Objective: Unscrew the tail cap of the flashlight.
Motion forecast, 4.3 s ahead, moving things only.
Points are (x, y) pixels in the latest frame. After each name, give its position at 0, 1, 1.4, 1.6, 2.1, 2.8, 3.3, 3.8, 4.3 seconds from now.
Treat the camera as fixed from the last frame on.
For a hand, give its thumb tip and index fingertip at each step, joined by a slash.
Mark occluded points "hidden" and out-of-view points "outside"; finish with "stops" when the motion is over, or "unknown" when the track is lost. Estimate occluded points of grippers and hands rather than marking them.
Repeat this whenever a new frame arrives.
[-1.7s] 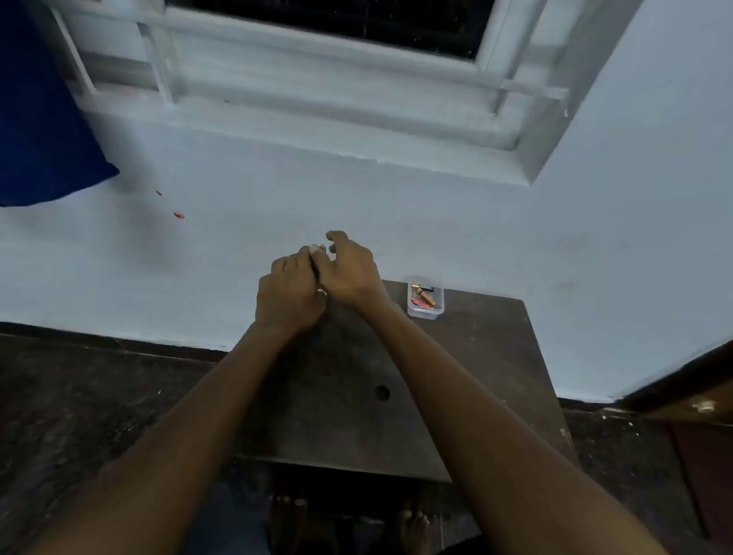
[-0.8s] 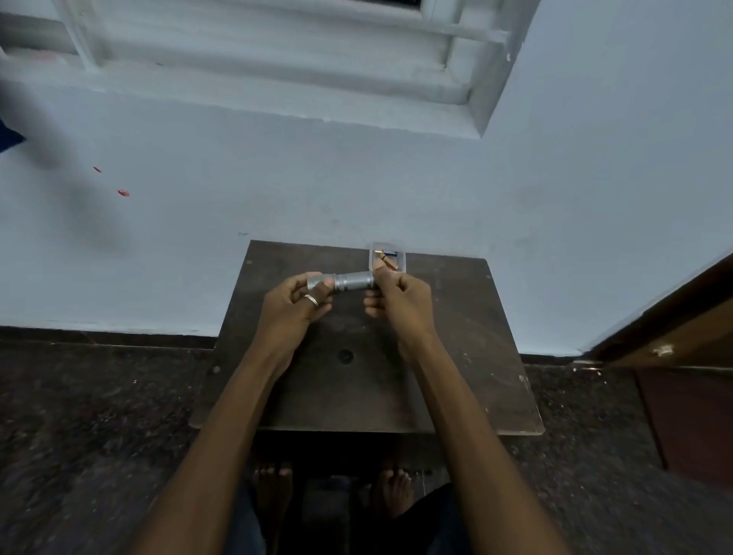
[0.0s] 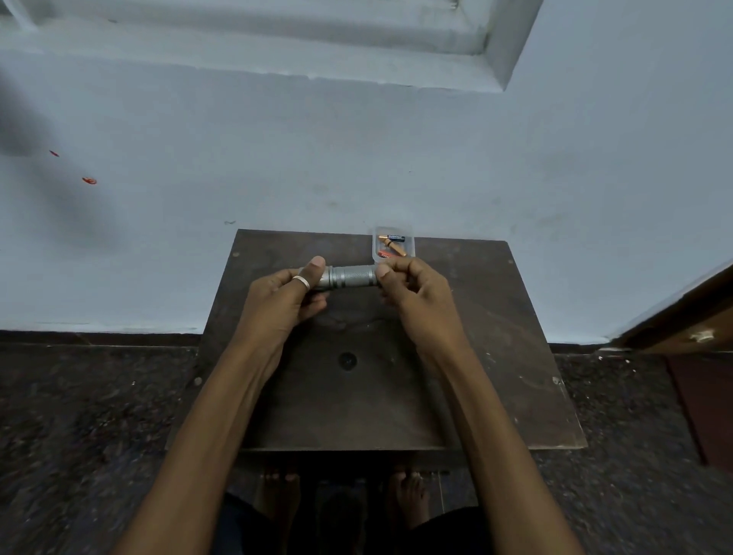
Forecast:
left hand: (319, 258)/(326, 273) (322, 249)/(331, 270) (315, 247)/(326, 267) (313, 247)/(324, 266) stops
right hand: (381, 267)/(375, 269) (390, 258)/(384, 284) (384, 291)/(379, 267) (377, 270)/(376, 263) (373, 289)/(373, 267) (377, 271)/(376, 270) (377, 279)/(377, 265) (374, 288)/(370, 266) (376, 283)/(372, 269)

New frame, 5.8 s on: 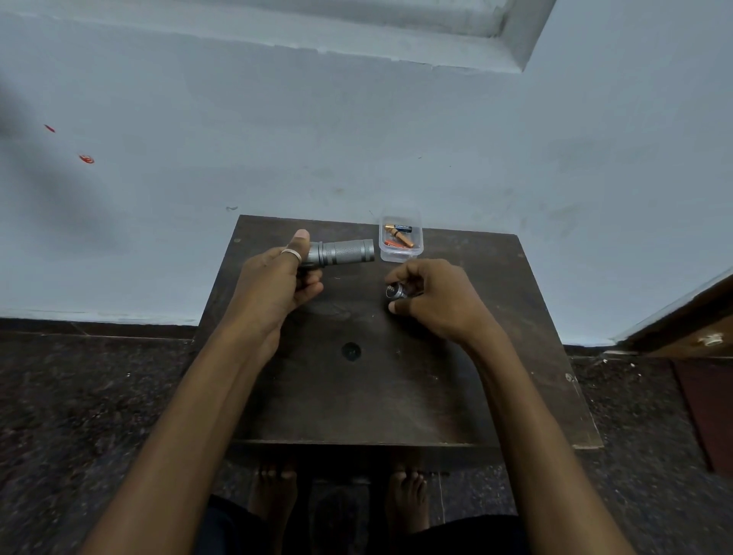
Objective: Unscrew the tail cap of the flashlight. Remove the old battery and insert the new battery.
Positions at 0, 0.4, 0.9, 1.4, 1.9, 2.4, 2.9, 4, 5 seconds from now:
silver flashlight body: (338, 253) (340, 253) (353, 243) (356, 233) (359, 245) (311, 234) (304, 250) stops
black battery holder: hidden hidden hidden hidden hidden (421, 225) (417, 229) (379, 262) (373, 265)
orange and silver battery: hidden hidden hidden hidden hidden (419, 217) (415, 222) (380, 264) (379, 264)
left hand: (303, 228)/(316, 247) (305, 228)/(316, 247) (320, 217)/(329, 226) (339, 216)/(330, 186) (347, 265)/(343, 226) (322, 255)/(305, 246) (323, 269)/(301, 260) (371, 258)/(388, 272) (366, 262)/(380, 278)
right hand: (393, 306)/(386, 279) (393, 311)/(396, 287) (400, 231)/(382, 253) (399, 238)/(386, 240) (403, 232)/(393, 234) (443, 213)/(434, 221) (438, 217)/(428, 225) (394, 247)/(392, 238) (375, 275)/(384, 237)

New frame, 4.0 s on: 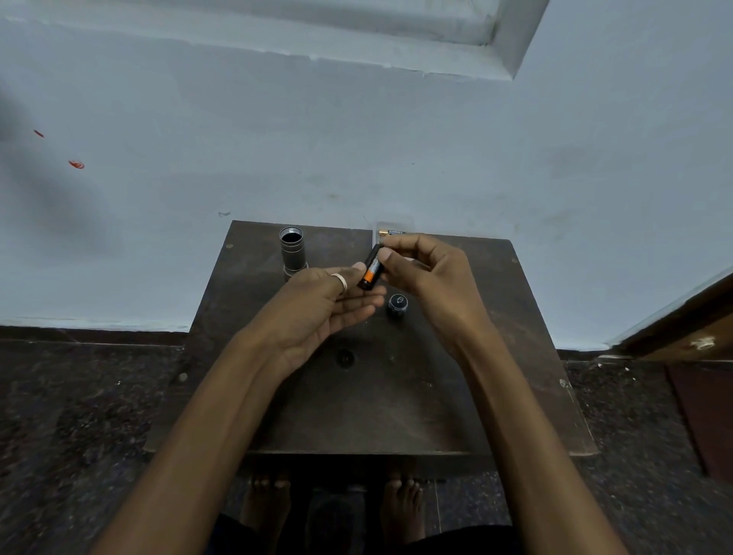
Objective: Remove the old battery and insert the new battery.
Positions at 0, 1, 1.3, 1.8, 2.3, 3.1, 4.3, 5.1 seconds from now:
black battery holder: (371, 268) (366, 271) (358, 275) (360, 266) (360, 266) (361, 262) (362, 267) (356, 274)
orange and silver battery: (372, 270) (371, 270) (360, 273) (398, 242) (426, 289) hidden hidden hidden
left hand: (363, 264)/(380, 278) (359, 268)/(373, 284) (352, 266)/(367, 277) (352, 259)/(366, 275) (350, 262)/(365, 275) (348, 261)/(369, 274) (358, 263)/(377, 270) (356, 264)/(376, 273)
right hand: (386, 253)/(384, 244) (367, 281)/(376, 242) (357, 283)/(353, 259) (413, 230)/(397, 244) (422, 291)/(430, 293) (360, 281)/(376, 239) (362, 281)/(372, 238) (366, 278)/(357, 258)

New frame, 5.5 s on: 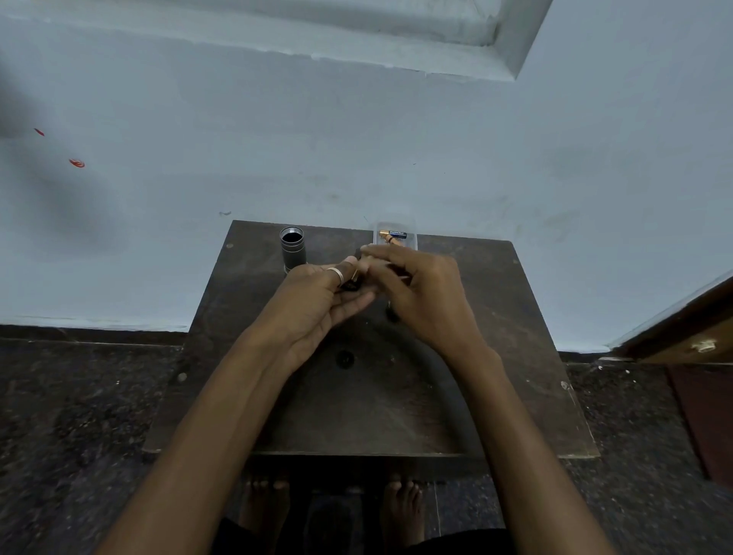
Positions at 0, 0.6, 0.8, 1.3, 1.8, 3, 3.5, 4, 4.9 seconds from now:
yellow and silver battery: (363, 266) (447, 266) (437, 282) hidden hidden hidden (416, 302) stops
copper-orange battery: hidden (363, 267) (362, 268) (365, 267) (367, 266) (367, 262) (423, 267) (425, 302) (422, 302)
right hand: (371, 260)/(366, 248) (439, 267)/(436, 271) (433, 282)/(442, 280) (423, 287)/(439, 287) (358, 287)/(369, 253) (367, 263)/(380, 250) (426, 259)/(437, 245) (428, 289)/(434, 279) (420, 250)/(417, 251)

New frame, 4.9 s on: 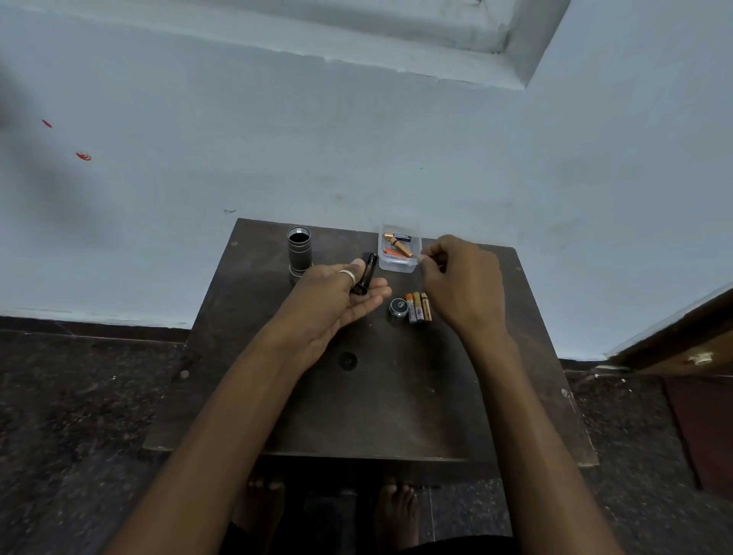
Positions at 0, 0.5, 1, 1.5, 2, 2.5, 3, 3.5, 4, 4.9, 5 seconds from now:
copper-orange battery: (401, 246) (403, 246) (405, 246) (383, 258) (369, 260) (368, 256) (369, 256) hidden hidden hidden hidden
black and copper battery: (397, 238) (397, 238) (397, 238) (397, 238) (397, 238) (397, 238) (397, 238) (397, 238) (397, 238) (398, 215) (408, 211)
left hand: (362, 265)/(374, 273) (360, 265)/(372, 273) (358, 261)/(374, 272) (360, 264)/(382, 271) (358, 265)/(377, 265) (372, 258)/(384, 270) (369, 257)/(387, 267) (356, 257)/(375, 262) (346, 260)/(359, 263) (351, 261)/(366, 266) (350, 262)/(365, 266)
right hand: (426, 255)/(422, 255) (402, 235)/(401, 231) (413, 234)/(413, 228) (393, 247)/(398, 243) (363, 273)/(373, 246) (367, 286)/(371, 251) (363, 288)/(378, 235) (357, 292)/(377, 235) (409, 236)/(398, 226) (404, 213)/(399, 201) (412, 204)/(405, 192)

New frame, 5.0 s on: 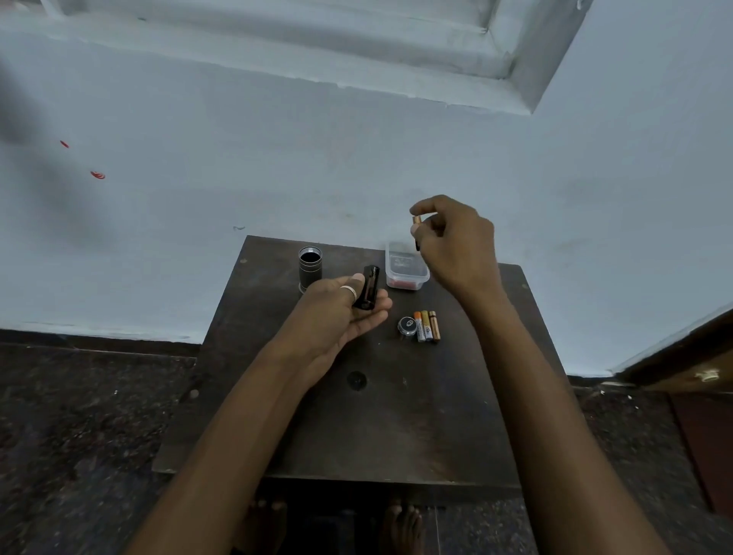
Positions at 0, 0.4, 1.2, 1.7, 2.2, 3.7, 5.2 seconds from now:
black and copper battery: (417, 230) (390, 273) (380, 287) (386, 284) (385, 282) hidden hidden
red battery: (403, 283) (403, 283) (403, 283) (403, 283) (403, 283) (398, 271) (382, 287)
left hand: (359, 280)/(374, 284) (360, 282)/(378, 289) (363, 281)/(385, 287) (387, 291)/(395, 301) (386, 289)/(396, 284) (372, 293)/(376, 288) (371, 286)/(386, 279)
right hand: (421, 224)/(414, 211) (399, 260)/(405, 255) (370, 305)/(387, 256) (376, 300)/(392, 255) (378, 307)/(392, 248) (405, 265)/(395, 265) (380, 306)/(393, 248)

